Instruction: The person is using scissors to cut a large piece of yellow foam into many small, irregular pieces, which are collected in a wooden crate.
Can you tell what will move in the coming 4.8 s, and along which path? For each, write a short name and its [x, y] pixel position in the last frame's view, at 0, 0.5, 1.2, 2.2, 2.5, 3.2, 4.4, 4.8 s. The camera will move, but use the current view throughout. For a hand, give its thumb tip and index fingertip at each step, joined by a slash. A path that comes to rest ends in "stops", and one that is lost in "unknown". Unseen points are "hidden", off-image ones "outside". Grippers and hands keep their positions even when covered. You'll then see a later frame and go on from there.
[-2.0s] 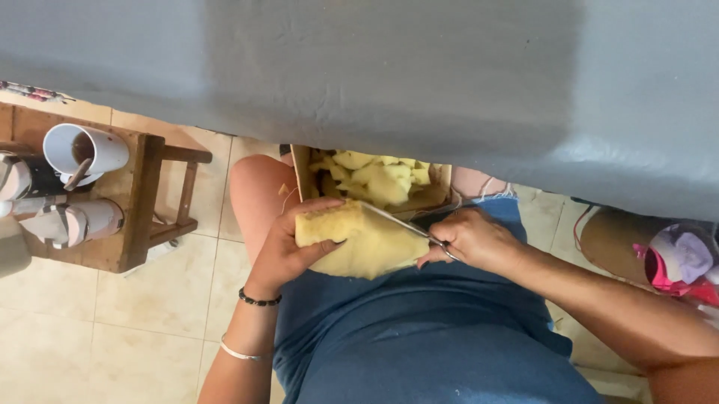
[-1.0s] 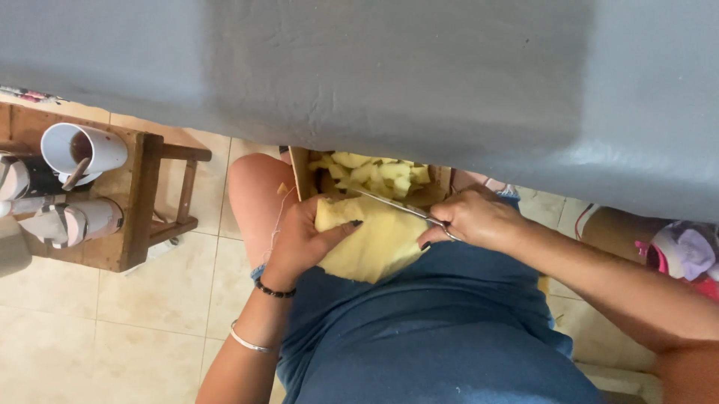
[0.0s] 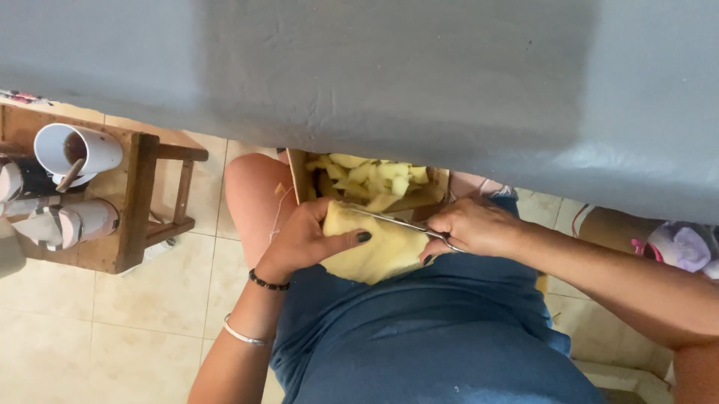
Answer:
large yellow foam piece: [374, 244] [375, 244] [382, 234] [386, 238] [358, 240] [373, 243] [355, 260] [355, 262]
metal scissors: [418, 229] [421, 221] [426, 205] [440, 198] [456, 186] [444, 234] [408, 214] [424, 207]
left hand: [368, 240]/[359, 223] [364, 224]/[362, 217] [365, 210]/[362, 193] [373, 206]/[380, 202] [324, 218]/[325, 191] [439, 348]/[438, 328] [341, 241]/[325, 195] [338, 230]/[323, 197]
right hand: [425, 258]/[445, 242] [424, 265]/[441, 216] [432, 236]/[453, 228] [460, 225]/[483, 211] [462, 227]/[470, 208] [408, 265]/[406, 255] [409, 249]/[429, 232] [425, 238]/[437, 235]

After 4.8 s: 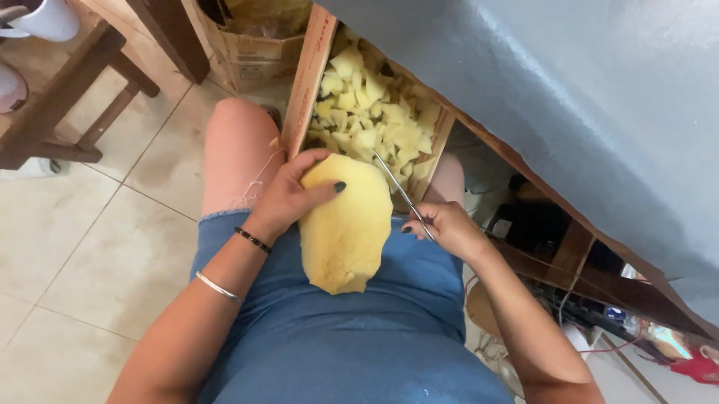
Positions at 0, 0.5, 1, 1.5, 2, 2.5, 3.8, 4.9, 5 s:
large yellow foam piece: [346, 223] [349, 231] [348, 228] [352, 235] [356, 233] [361, 237] [345, 220] [336, 230] [336, 228]
metal scissors: [409, 202] [403, 211] [406, 211] [402, 207] [415, 206] [411, 204] [422, 153] [400, 207] [410, 205]
left hand: [343, 188]/[338, 153] [345, 195]/[351, 165] [350, 190]/[352, 153] [364, 190]/[359, 182] [367, 191]/[366, 177] [382, 197]/[380, 191] [345, 193]/[327, 154] [363, 208]/[355, 174] [356, 212]/[351, 177]
right hand: [402, 229]/[411, 230] [394, 245]/[413, 228] [397, 238]/[411, 243] [397, 243]/[415, 220] [407, 234]/[420, 232] [411, 228]/[434, 218] [405, 187]/[418, 172] [397, 239]/[412, 239] [406, 236]/[419, 232]

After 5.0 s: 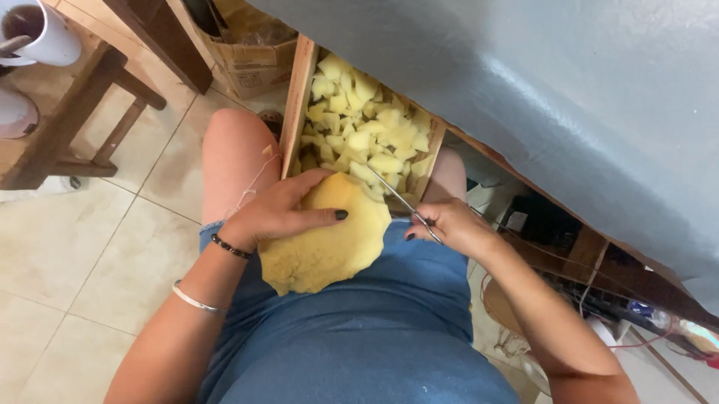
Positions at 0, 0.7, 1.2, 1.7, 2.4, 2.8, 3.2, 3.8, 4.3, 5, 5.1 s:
large yellow foam piece: [326, 236] [333, 242] [336, 240] [336, 244] [336, 246] [329, 241] [324, 236] [323, 234] [287, 222] [305, 237] [304, 235]
metal scissors: [407, 206] [394, 213] [419, 217] [393, 217] [400, 233] [392, 225] [423, 215] [386, 226] [406, 188] [353, 105] [350, 101]
left hand: [344, 219]/[341, 183] [351, 219]/[346, 209] [361, 222]/[354, 213] [362, 218]/[355, 215] [356, 226]/[355, 216] [351, 216]/[351, 206] [344, 223]/[339, 192] [343, 210]/[337, 184] [276, 181]/[277, 161] [310, 197]/[313, 189] [308, 195]/[312, 186]
right hand: [403, 239]/[418, 233] [394, 240]/[419, 226] [421, 251]/[436, 225] [397, 246]/[419, 238] [403, 280]/[418, 242] [393, 255]/[415, 245] [418, 246]/[432, 227] [383, 256]/[404, 247] [408, 217]/[417, 208] [358, 128]/[358, 100] [354, 128]/[356, 102]

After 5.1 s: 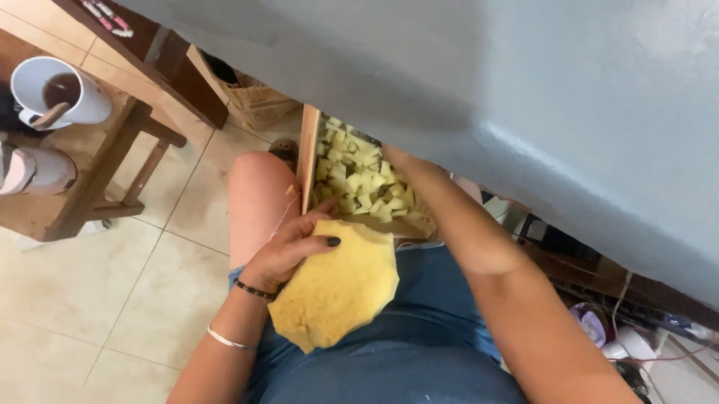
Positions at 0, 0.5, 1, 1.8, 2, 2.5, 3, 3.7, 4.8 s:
large yellow foam piece: [336, 284] [341, 297] [359, 275] [363, 267] [361, 261] [358, 263] [358, 261] [369, 269] [373, 274]
metal scissors: [366, 138] [411, 167] [433, 242] [411, 244] [415, 233] [389, 238] [416, 234] [398, 241] [422, 252]
left hand: [338, 246]/[340, 234] [342, 250]/[343, 237] [344, 253]/[336, 205] [379, 239]/[369, 216] [375, 236]/[362, 213] [367, 227]/[356, 211] [362, 221]/[351, 212] [377, 233]/[369, 217] [378, 248]/[372, 222]
right hand: [373, 165]/[372, 138] [397, 183]/[395, 170] [429, 276]/[424, 234] [412, 269]/[431, 261] [421, 260]/[438, 257] [391, 268]/[410, 243] [415, 258]/[430, 248] [403, 264]/[419, 250] [428, 291]/[439, 266]

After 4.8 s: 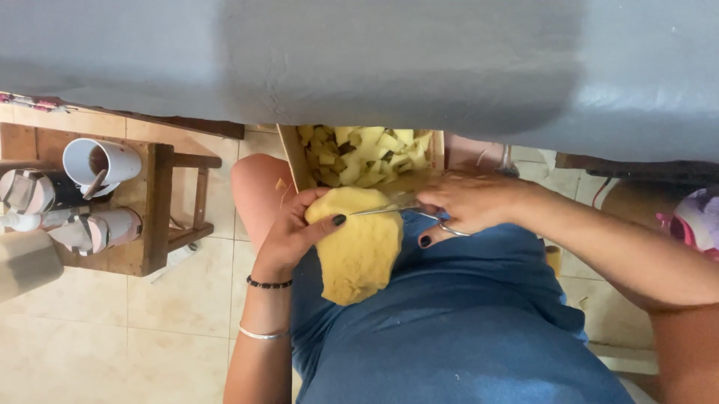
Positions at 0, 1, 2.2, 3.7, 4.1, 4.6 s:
large yellow foam piece: [355, 245] [371, 247] [372, 246] [359, 233] [318, 247] [324, 241]
metal scissors: [411, 206] [405, 209] [405, 202] [423, 164] [402, 124] [424, 187]
left hand: [350, 219]/[343, 194] [373, 223]/[364, 198] [374, 219]/[371, 205] [362, 207]/[359, 190] [306, 235]/[299, 205] [283, 226]/[279, 205]
right hand: [424, 245]/[437, 215] [421, 252]/[428, 211] [410, 237]/[434, 209] [438, 199]/[452, 180] [442, 147]/[435, 126] [427, 223]/[418, 209]

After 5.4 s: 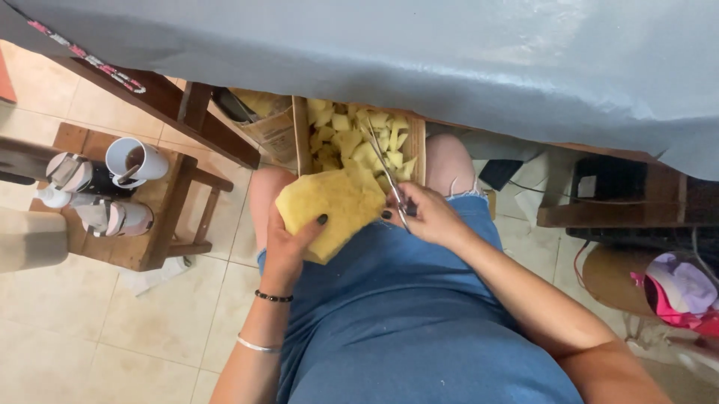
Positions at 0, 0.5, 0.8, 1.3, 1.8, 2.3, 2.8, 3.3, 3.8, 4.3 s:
large yellow foam piece: [329, 210] [312, 196] [305, 201] [307, 204] [317, 211] [316, 210] [318, 212] [326, 212] [328, 216] [344, 223]
metal scissors: [389, 176] [377, 196] [375, 193] [386, 194] [386, 194] [387, 195] [407, 194] [390, 212] [405, 200] [394, 206]
left hand: [324, 217]/[294, 188] [311, 211]/[281, 197] [308, 211]/[287, 199] [308, 214]/[282, 209] [320, 222]/[295, 206] [314, 216]/[293, 202] [313, 220]/[291, 200] [316, 220]/[301, 199] [316, 219]/[300, 196] [334, 232]/[320, 204]
right hand: [386, 219]/[392, 199] [374, 227]/[392, 210] [370, 218]/[390, 215] [387, 222]/[401, 233] [386, 227]/[405, 205] [385, 222]/[402, 223] [405, 222]/[413, 209] [388, 235]/[399, 239] [410, 227]/[420, 232] [397, 244]/[416, 217]

